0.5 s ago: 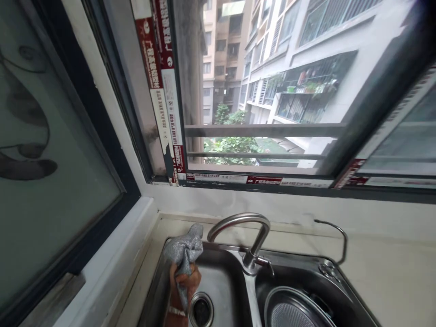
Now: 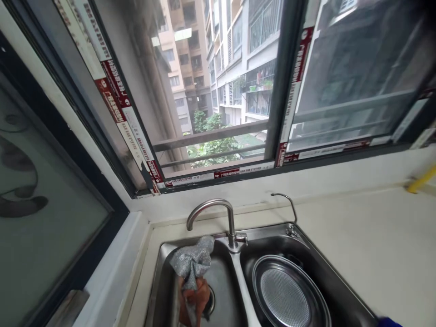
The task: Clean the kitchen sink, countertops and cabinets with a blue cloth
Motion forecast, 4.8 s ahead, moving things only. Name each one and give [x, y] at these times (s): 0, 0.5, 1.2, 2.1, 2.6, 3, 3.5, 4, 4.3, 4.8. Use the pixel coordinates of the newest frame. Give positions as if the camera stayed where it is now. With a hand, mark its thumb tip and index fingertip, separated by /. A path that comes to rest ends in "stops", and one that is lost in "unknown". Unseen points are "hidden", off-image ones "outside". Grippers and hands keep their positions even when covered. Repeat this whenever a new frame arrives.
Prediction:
grey dishcloth: [192, 263] [214, 283] [290, 288] [280, 280] [288, 291] [300, 300] [274, 281] [302, 296] [304, 303] [277, 282]

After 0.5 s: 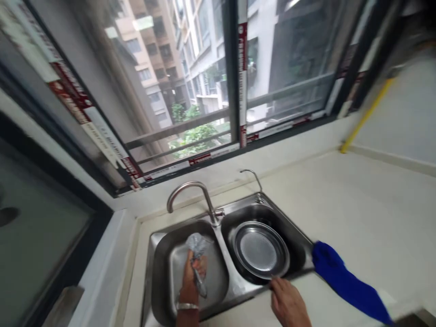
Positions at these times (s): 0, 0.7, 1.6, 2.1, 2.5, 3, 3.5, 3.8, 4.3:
grey dishcloth: [198, 251] [264, 245] [258, 243] [264, 249] [273, 254] [253, 245] [274, 250] [276, 255] [256, 245]
left hand: [195, 245]/[196, 268] [262, 257]/[259, 239] [261, 251]/[259, 238] [274, 258]/[269, 243] [276, 257]/[271, 241] [272, 255]/[264, 238] [279, 258]/[276, 242] [278, 265]/[281, 251] [271, 257]/[267, 242]
right hand: [271, 288]/[269, 281] [305, 298]/[292, 285] [325, 255]/[311, 245] [335, 210]/[328, 197] stops

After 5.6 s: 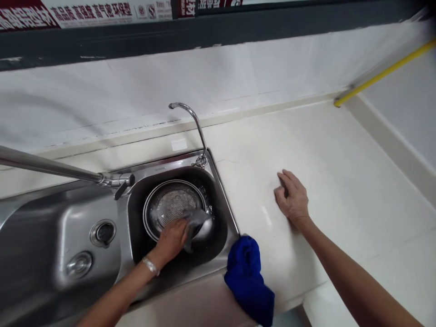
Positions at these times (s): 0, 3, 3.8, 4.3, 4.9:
grey dishcloth: [196, 223] [193, 250] [196, 254] [210, 239] [168, 203]
left hand: [188, 229]/[192, 221] [181, 260]/[179, 267] [186, 259]/[183, 269] [211, 244]/[209, 255] [160, 206]/[162, 210]

